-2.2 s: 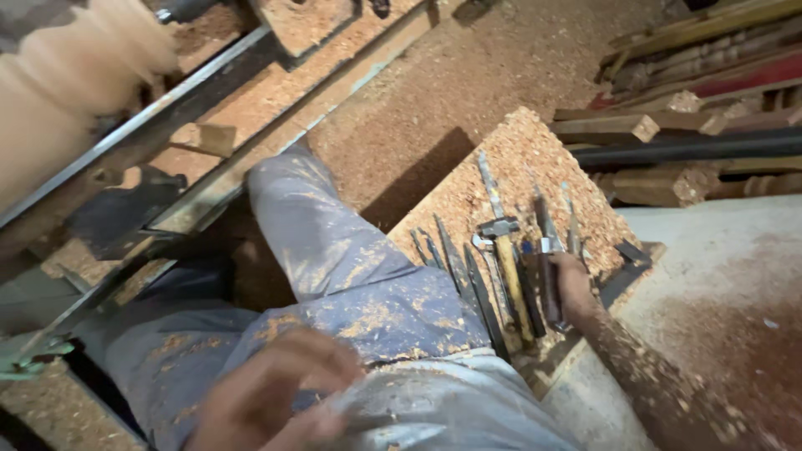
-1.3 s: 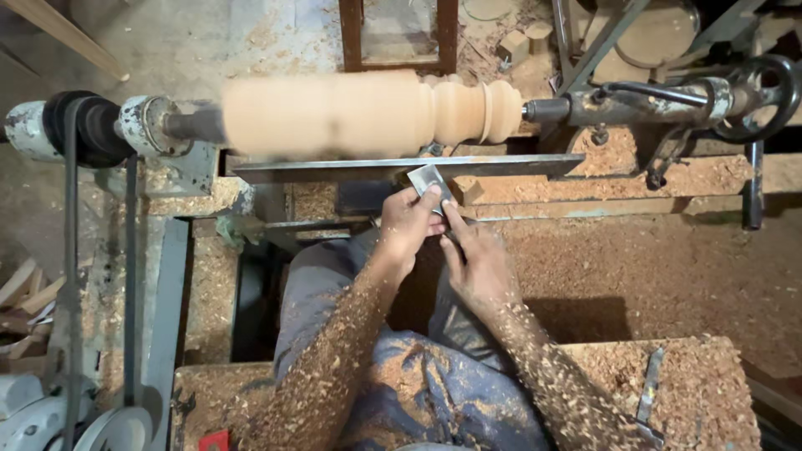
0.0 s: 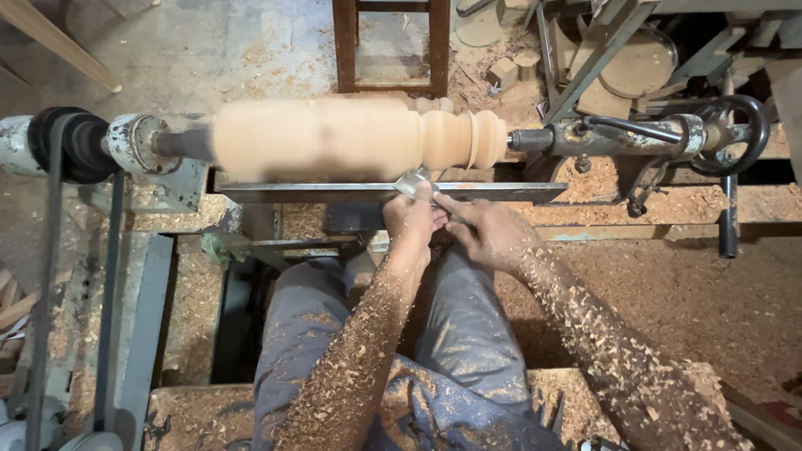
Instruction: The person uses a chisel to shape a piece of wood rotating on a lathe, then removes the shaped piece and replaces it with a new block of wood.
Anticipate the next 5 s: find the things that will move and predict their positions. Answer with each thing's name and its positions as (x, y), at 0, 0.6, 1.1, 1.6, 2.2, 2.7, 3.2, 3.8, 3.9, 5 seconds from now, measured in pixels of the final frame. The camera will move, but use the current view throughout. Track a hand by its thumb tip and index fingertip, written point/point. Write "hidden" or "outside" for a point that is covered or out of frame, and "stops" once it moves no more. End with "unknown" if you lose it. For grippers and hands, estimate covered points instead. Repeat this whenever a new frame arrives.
wide flat chisel with dark handle: (441, 205) (448, 199) (442, 196) (442, 194) (428, 211) (436, 255) (427, 250) (426, 247) (426, 246) (433, 247)
left hand: (425, 182)/(434, 193) (426, 178)/(438, 191) (428, 176)/(438, 187) (426, 175)/(438, 183) (416, 186)/(420, 199) (415, 220)/(419, 232) (425, 241)/(440, 262) (425, 237)/(441, 261) (425, 238)/(440, 261) (439, 240)/(451, 264)
right hand: (450, 231)/(436, 192) (458, 221)/(438, 187) (458, 218)/(441, 186) (453, 218)/(434, 185) (425, 238)/(422, 198) (427, 218)/(421, 230) (418, 188)/(409, 198) (416, 185)/(411, 197) (416, 186)/(412, 197) (432, 189)/(421, 205)

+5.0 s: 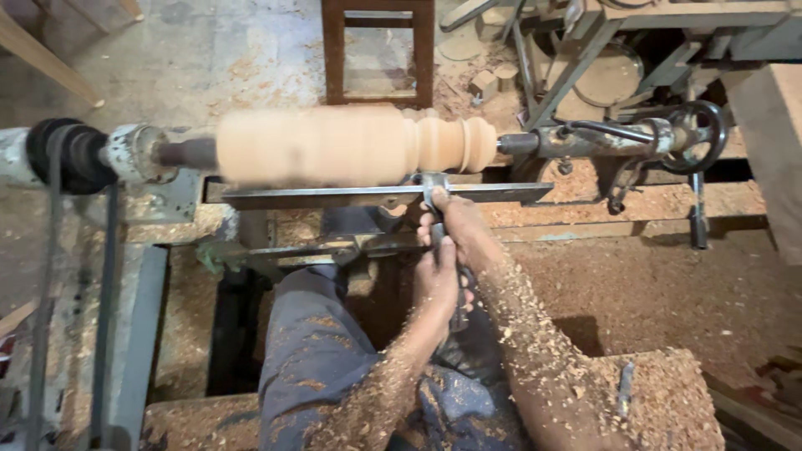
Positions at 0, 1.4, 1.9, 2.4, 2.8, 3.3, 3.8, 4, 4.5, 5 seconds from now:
wide flat chisel with dark handle: (442, 246) (402, 240) (442, 241) (423, 241) (400, 241) (417, 243) (454, 242) (460, 238) (468, 232) (452, 224)
left hand: (449, 237)/(460, 261) (403, 226)/(406, 251) (448, 234)/(459, 257) (424, 235)/(434, 257) (400, 229)/(405, 253) (417, 230)/(423, 251) (459, 240)/(469, 259) (472, 237)/(475, 249) (456, 220)/(449, 246) (443, 195)/(454, 206)
right hand: (439, 190)/(428, 206) (422, 182)/(410, 191) (438, 185)/(431, 201) (429, 185)/(422, 200) (423, 182)/(410, 195) (424, 183)/(419, 201) (438, 187)/(440, 207) (446, 190)/(444, 213) (465, 240)/(469, 233) (452, 249)/(462, 213)

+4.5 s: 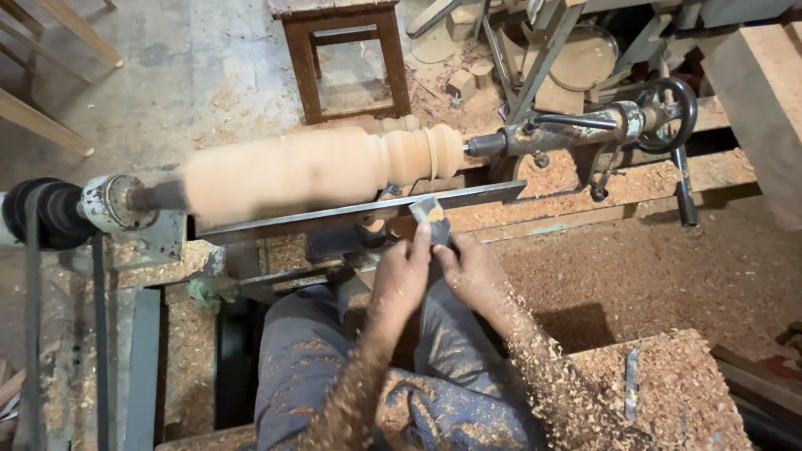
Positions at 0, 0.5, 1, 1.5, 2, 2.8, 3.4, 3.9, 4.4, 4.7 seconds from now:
wide flat chisel with dark handle: (441, 241) (425, 235) (443, 225) (449, 220) (455, 220) (438, 226) (411, 240) (395, 245) (462, 240) (468, 229)
left hand: (427, 231)/(426, 257) (414, 207)/(426, 216) (431, 199)/(440, 204) (433, 197)/(443, 205) (437, 194)/(449, 201) (427, 198)/(438, 200) (414, 205)/(423, 212) (403, 205)/(411, 216) (456, 209)/(467, 217) (460, 195)/(473, 205)
right hand: (438, 250)/(443, 241) (427, 260)/(432, 223) (447, 243)/(442, 209) (460, 242)/(445, 205) (461, 237)/(452, 205) (447, 248)/(440, 211) (406, 258)/(418, 217) (379, 260)/(406, 219) (458, 261)/(467, 220) (467, 245)/(473, 207)

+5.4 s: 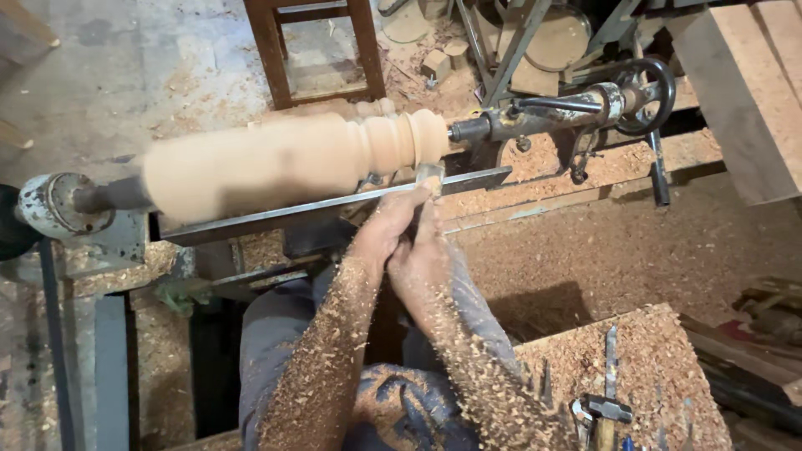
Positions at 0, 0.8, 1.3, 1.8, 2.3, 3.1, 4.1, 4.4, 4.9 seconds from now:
wide flat chisel with dark handle: (415, 220) (418, 223) (467, 215) (493, 196) (499, 185) (496, 206) (481, 207) (486, 207) (608, 345)
left hand: (427, 189)/(434, 196) (427, 192)/(443, 202) (448, 183)/(459, 186) (465, 175)/(478, 179) (470, 173)/(479, 188) (473, 185)/(486, 199) (469, 176)/(480, 189) (470, 181)/(480, 188) (498, 149)/(491, 140)
right hand: (405, 245)/(433, 203) (408, 245)/(435, 199) (461, 237)/(463, 194) (499, 218)/(482, 180) (519, 208)/(489, 173) (497, 231)/(490, 188) (480, 229)/(482, 186) (484, 232)/(495, 183) (571, 349)/(595, 322)

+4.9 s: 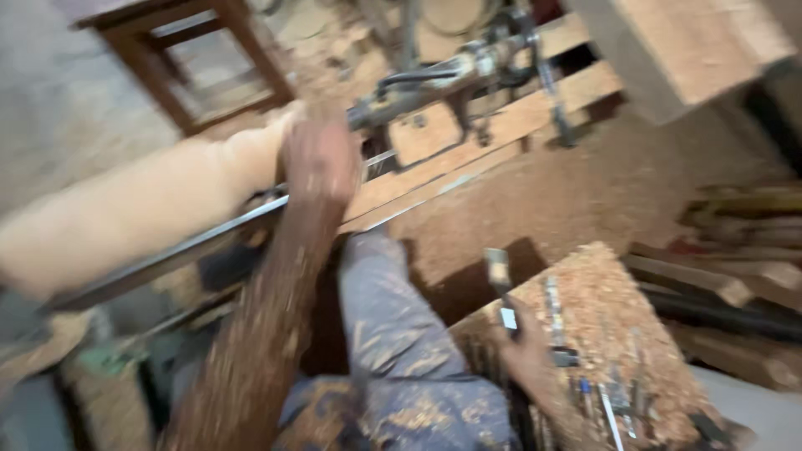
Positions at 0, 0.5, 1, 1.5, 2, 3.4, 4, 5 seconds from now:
wide flat chisel with dark handle: (508, 311) (539, 356) (522, 386) (510, 370) stops
long narrow steel chisel: hidden (494, 390) (494, 390) (502, 393) (500, 402) (352, 287) (353, 253) (409, 207)
left hand: (352, 141)/(343, 134) (309, 153)/(303, 133) (333, 235)/(325, 208) (335, 344)/(320, 325) (362, 357)/(353, 334) (310, 217)/(326, 240) (316, 198)/(334, 211) (323, 180)/(344, 184)
right hand: (489, 320)/(506, 288) (523, 372)/(537, 350) (512, 392)/(531, 377) (479, 394)/(497, 393) (497, 391)/(505, 383) (375, 323)/(380, 280) (383, 287)/(381, 251) (413, 224)/(396, 195)

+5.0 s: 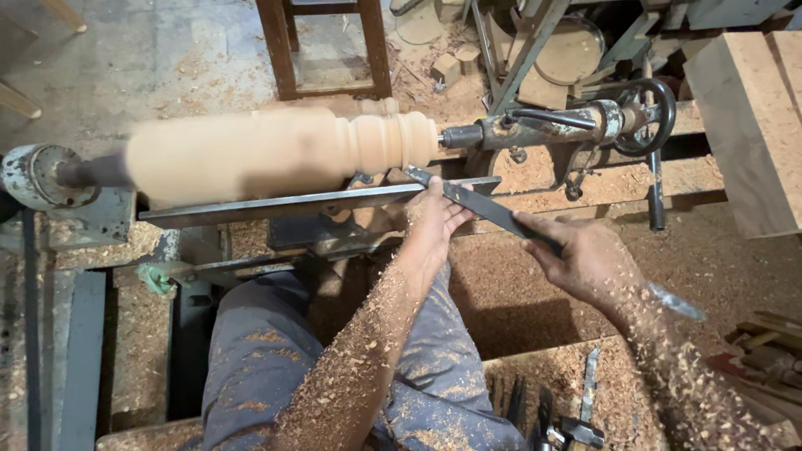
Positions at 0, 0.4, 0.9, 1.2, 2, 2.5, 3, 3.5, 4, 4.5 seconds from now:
long narrow steel chisel: (533, 233) (485, 310) (444, 316) (439, 313) (408, 310) (356, 300) (363, 293) (429, 306) (466, 303) (472, 345)
left hand: (435, 178)/(454, 187) (453, 228)/(464, 239) (451, 331)/(467, 351) (446, 326)/(462, 347) (408, 332)/(426, 354) (350, 314)/(359, 341) (355, 312)/(360, 340) (434, 324)/(451, 345) (477, 320)/(491, 335) (433, 268)/(449, 277)
right hand: (523, 250)/(515, 217) (481, 315)/(480, 307) (436, 237)/(430, 246) (427, 208)/(415, 218) (409, 203)/(401, 212) (395, 197)/(385, 207) (395, 198)/(387, 210) (417, 202)/(409, 215) (431, 202)/(424, 217) (448, 262)/(446, 266)

